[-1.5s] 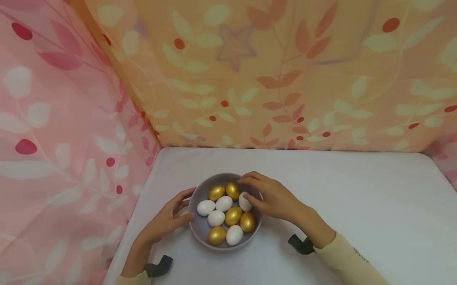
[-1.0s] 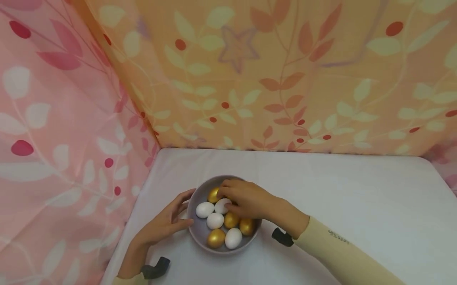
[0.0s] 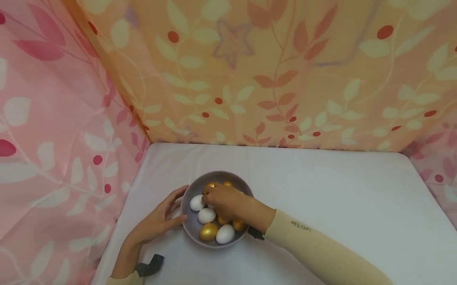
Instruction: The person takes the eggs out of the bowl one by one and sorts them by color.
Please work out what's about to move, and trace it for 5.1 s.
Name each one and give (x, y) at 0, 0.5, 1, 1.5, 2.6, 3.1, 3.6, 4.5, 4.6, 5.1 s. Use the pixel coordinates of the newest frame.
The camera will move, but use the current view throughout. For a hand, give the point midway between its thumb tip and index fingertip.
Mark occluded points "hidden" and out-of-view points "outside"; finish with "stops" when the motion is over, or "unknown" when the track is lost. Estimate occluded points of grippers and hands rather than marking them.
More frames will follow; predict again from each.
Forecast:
white egg: (214, 203) (213, 203) (229, 188) (249, 181) (266, 190) stops
right hand: (212, 213) (211, 206) (226, 190) (245, 182) (263, 189) (263, 187) (260, 184) (212, 190) (206, 193) (195, 203)

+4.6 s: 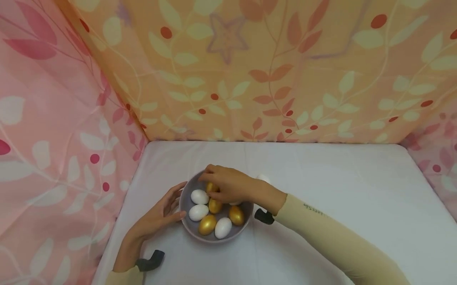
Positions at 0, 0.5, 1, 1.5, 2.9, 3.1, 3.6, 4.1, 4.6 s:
white egg: (199, 196) (199, 196) (197, 199) (201, 196) (237, 184) (243, 181) (263, 180) (274, 177) (276, 178)
right hand: (203, 189) (193, 199) (195, 200) (199, 200) (237, 186) (242, 184) (263, 182) (274, 177) (276, 177)

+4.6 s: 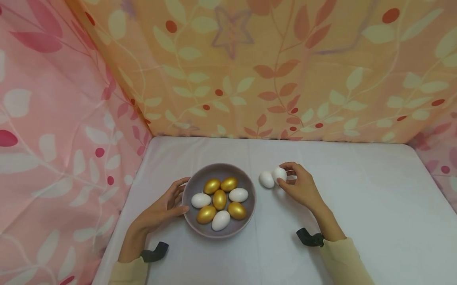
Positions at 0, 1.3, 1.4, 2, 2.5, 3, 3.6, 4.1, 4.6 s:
right hand: (279, 175) (275, 172) (272, 170) (244, 178) (228, 187) (234, 196) (235, 205) (232, 199) (234, 191)

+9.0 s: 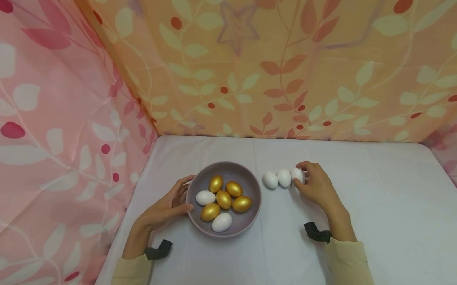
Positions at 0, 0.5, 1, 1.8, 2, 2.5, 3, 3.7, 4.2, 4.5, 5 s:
white egg: (206, 198) (206, 198) (206, 198) (206, 198) (206, 198) (206, 198) (202, 198) (202, 197) (204, 194) (207, 192) (218, 184)
right hand: (297, 175) (296, 173) (280, 173) (223, 189) (213, 190) (198, 197) (200, 202) (200, 200) (200, 198) (202, 196) (214, 186)

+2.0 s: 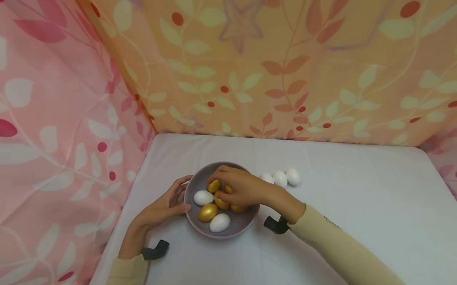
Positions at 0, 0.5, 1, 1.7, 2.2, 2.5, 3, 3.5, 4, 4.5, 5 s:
white egg: (204, 198) (204, 198) (201, 198) (200, 197) (202, 194) (205, 192) (218, 185) (235, 183) (255, 183) (266, 180) (281, 173)
right hand: (212, 191) (197, 197) (198, 203) (198, 200) (198, 198) (200, 197) (214, 187) (233, 186) (254, 185) (266, 183) (282, 175)

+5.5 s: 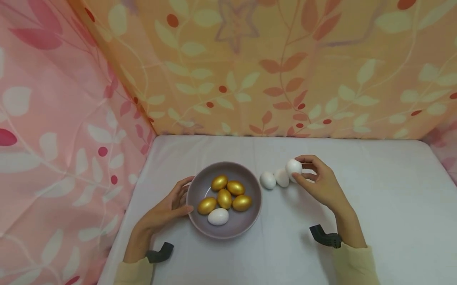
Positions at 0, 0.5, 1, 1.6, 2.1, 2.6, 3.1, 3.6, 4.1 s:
white egg: (294, 169) (304, 167) (310, 172) stops
right hand: (294, 169) (304, 167) (310, 169) (308, 172) (308, 173) (304, 169) (278, 171) (246, 182) (228, 191)

